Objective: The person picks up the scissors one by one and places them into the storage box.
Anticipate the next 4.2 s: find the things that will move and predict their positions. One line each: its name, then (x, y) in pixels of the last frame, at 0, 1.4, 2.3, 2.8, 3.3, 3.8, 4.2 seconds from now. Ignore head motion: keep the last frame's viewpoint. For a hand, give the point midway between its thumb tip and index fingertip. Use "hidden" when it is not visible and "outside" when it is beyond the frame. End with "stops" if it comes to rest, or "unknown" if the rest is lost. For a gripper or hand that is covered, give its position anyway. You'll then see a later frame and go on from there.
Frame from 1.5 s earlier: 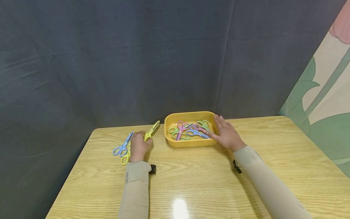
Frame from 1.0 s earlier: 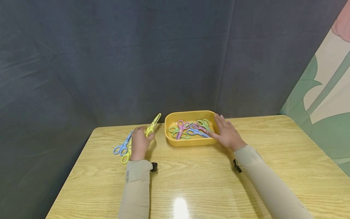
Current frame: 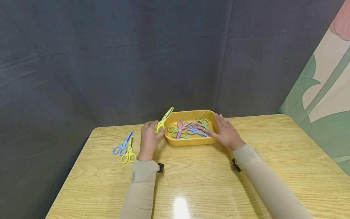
yellow safety scissors: (163, 120) (180, 122) (184, 124) (185, 126) (185, 127) (185, 127) hidden
left hand: (165, 125) (182, 126) (185, 126) (185, 128) (186, 131) (186, 133) unknown

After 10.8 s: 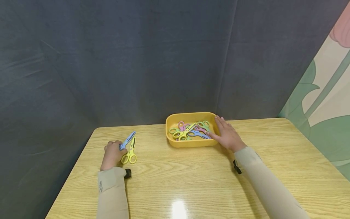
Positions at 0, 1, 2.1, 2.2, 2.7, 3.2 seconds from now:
blue safety scissors: (125, 143) (128, 136) (142, 130) (143, 129) (157, 129) hidden
left hand: (127, 148) (130, 139) (146, 132) (148, 132) (161, 132) unknown

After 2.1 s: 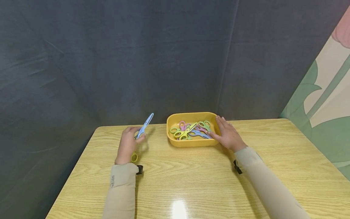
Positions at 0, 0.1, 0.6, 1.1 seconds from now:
blue safety scissors: (143, 129) (144, 129) (158, 128) hidden
left hand: (147, 131) (149, 131) (162, 132) unknown

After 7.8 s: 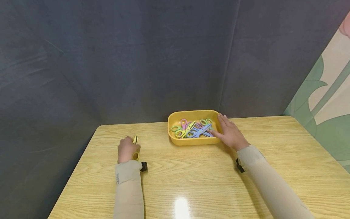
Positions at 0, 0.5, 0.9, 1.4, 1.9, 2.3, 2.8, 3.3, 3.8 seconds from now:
yellow safety scissors: (135, 148) (135, 147) (136, 147) (139, 145) (141, 142) (146, 137) (151, 133) (158, 129) hidden
left hand: (140, 146) (139, 146) (139, 143) (142, 141) (146, 136) (150, 132) (155, 128) (162, 126) unknown

